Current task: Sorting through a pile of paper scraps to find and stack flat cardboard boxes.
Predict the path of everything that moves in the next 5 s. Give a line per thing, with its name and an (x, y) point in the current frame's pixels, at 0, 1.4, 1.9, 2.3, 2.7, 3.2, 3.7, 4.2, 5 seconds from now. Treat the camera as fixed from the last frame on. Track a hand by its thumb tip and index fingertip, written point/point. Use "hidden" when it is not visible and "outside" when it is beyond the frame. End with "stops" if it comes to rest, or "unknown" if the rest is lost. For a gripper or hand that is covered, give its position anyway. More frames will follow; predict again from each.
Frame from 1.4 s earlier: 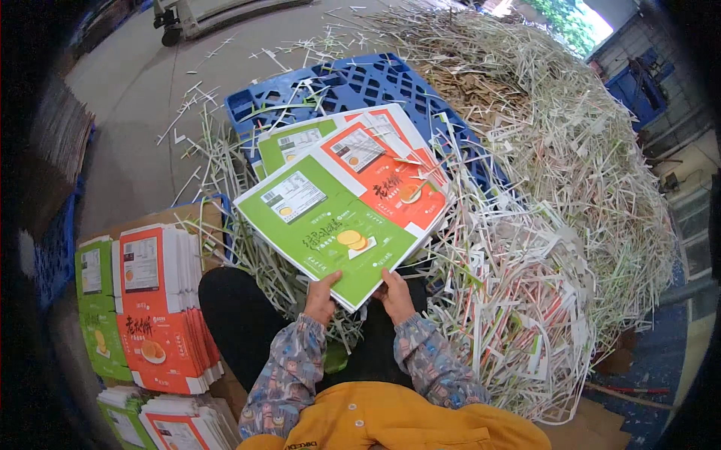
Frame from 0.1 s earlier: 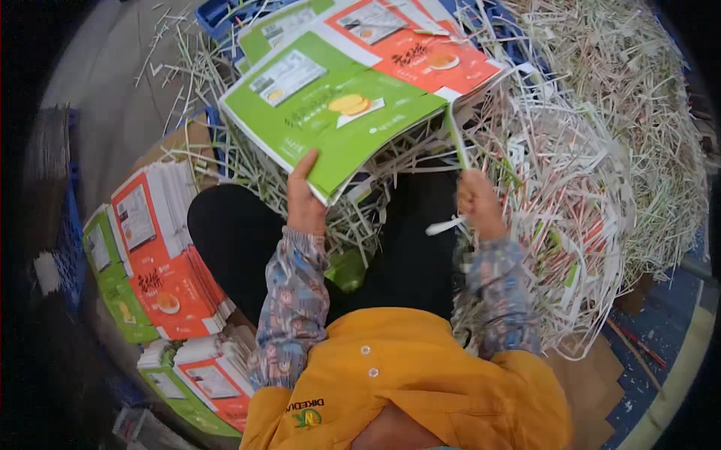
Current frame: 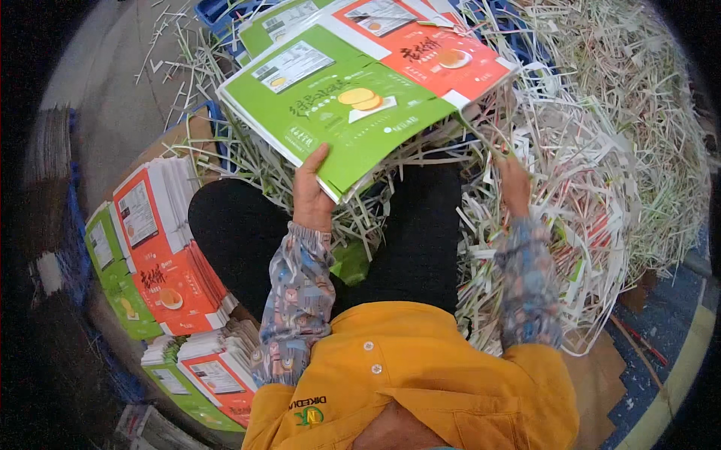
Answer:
bundle of green flat cartons: (332, 103) (343, 114) stops
bundle of orange flat cartons: (419, 43) (434, 59) (438, 63) (437, 66) (440, 71) (439, 72) stops
green and white trim strips: hidden hidden hidden (403, 176) (409, 179) (469, 169) (500, 172) hidden hidden
long white trim strip: (268, 137) (288, 144) (289, 143) (286, 140) (289, 145) (288, 146) (287, 139) stops
left hand: (323, 145)/(325, 135) (342, 154)/(346, 147) (343, 153)/(347, 146) (346, 157)/(344, 150) (349, 160)/(348, 152) (340, 153)/(345, 148) (339, 152)/(340, 147) (352, 162)/(348, 150) (351, 161)/(346, 151)
right hand: (499, 161)/(502, 161) (422, 153)/(419, 151) (421, 147)/(409, 149) (419, 153)/(412, 167) (424, 158)/(423, 173) (467, 179)/(474, 186) (471, 174)/(479, 177) (418, 140)/(427, 145) (425, 139)/(413, 141)

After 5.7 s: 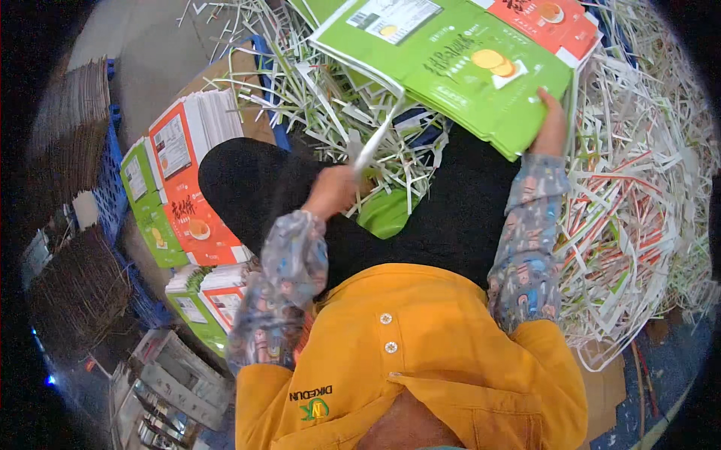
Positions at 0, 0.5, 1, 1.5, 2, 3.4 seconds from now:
bundle of green flat cartons: (451, 56) (465, 77) (460, 74) (470, 97) (454, 92) (449, 93)
bundle of orange flat cartons: (543, 18) (544, 22) (519, 7) (556, 47) (557, 71) (565, 77)
long white trim strip: (381, 129) (363, 109) hidden hidden hidden hidden
left hand: (355, 187)/(356, 186) (352, 127)/(339, 106) (341, 124)/(343, 113) (317, 56)/(330, 61) (317, 52)/(302, 41) (479, 214)/(479, 209)
right hand: (545, 92)/(536, 88) (547, 110)/(545, 104) (560, 111)/(550, 105) (566, 138)/(564, 127) (540, 133)/(537, 124) (528, 125)/(529, 118)

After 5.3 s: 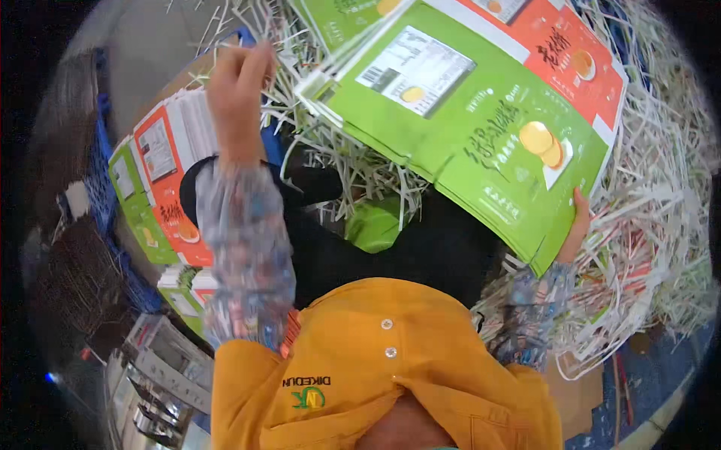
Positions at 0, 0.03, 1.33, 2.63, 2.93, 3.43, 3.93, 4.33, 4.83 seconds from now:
bundle of green flat cartons: (473, 133) (470, 131) (365, 81) (221, 153) (131, 210) (338, 18) (412, 50) (390, 45) (180, 60)
bundle of orange flat cartons: (552, 47) (557, 51) (508, 11) (502, 31) (499, 43) stops
left hand: (255, 50)/(248, 57) (272, 79)/(275, 98) (334, 147)/(329, 124) (131, 259)/(130, 214) (114, 329)/(97, 287) (239, 111)/(250, 70) (325, 65)/(320, 51) (320, 69)/(302, 57) (91, 234)/(80, 196)
right hand: (568, 187)/(560, 176) (569, 191)/(559, 179) (548, 100)/(558, 89) (409, 51)/(413, 11) (412, 45)/(417, 6) (546, 2)/outside (549, 45)/(569, 22) (568, 44)/(590, 34) (430, 39)/(400, 11)

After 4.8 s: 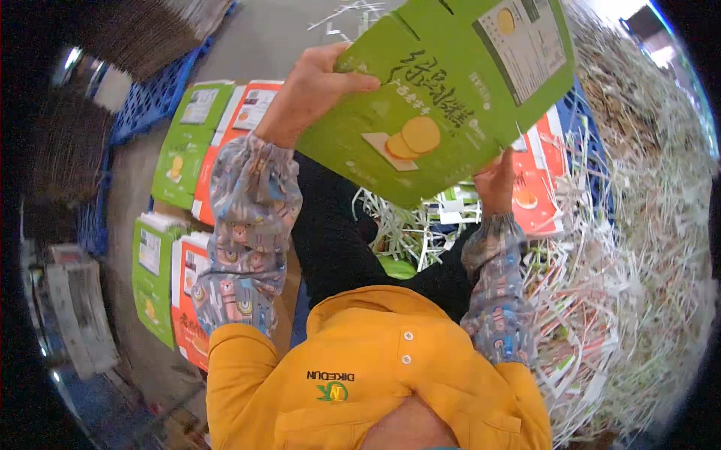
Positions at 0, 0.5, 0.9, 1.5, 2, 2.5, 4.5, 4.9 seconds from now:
bundle of green flat cartons: (439, 90) (337, 123) (231, 136) (135, 122) (187, 144) (180, 149) (203, 137) (203, 137)
bundle of orange flat cartons: (535, 174) (535, 174) (535, 174) (535, 174) (535, 174) (535, 174) (535, 174) (507, 170)
left hand: (375, 81)/(373, 66) (260, 175)/(254, 167) (225, 205)/(237, 186) (138, 200)/(133, 198) (191, 190)/(189, 187) (186, 201)/(177, 199) (314, 115)/(310, 106) (460, 166)/(454, 171)
right hand: (500, 151)/(489, 137) (418, 97)/(416, 91) (319, 91)/(322, 84) (173, 122)/(174, 122) (327, 114)/(328, 120) (381, 128)/(381, 134) (527, 233)/(523, 233) (513, 224)/(516, 216)

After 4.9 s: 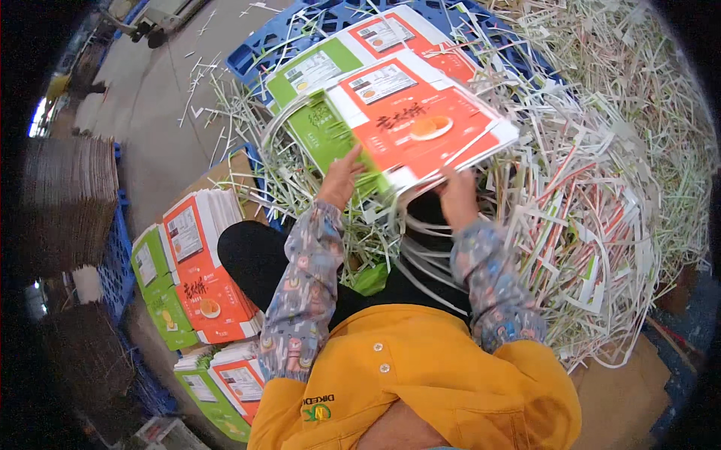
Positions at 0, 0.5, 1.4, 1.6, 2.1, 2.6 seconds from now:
bundle of orange flat cartons: (408, 115) (401, 156) (410, 162) (411, 161) (415, 151) (410, 135)
orange and white trim strips: hidden (437, 224) (445, 230) (449, 230) (462, 231) (505, 227)
left hand: (356, 151)/(359, 156) (366, 198)/(365, 195) (387, 212)/(391, 205) (400, 217)/(407, 213) (392, 198)/(401, 192) (380, 188)/(387, 179)
right hand: (445, 165)/(445, 154) (484, 170)/(488, 168) (490, 198)/(482, 195) (486, 188)/(483, 180) (493, 209)/(477, 212) (505, 197)/(500, 202)

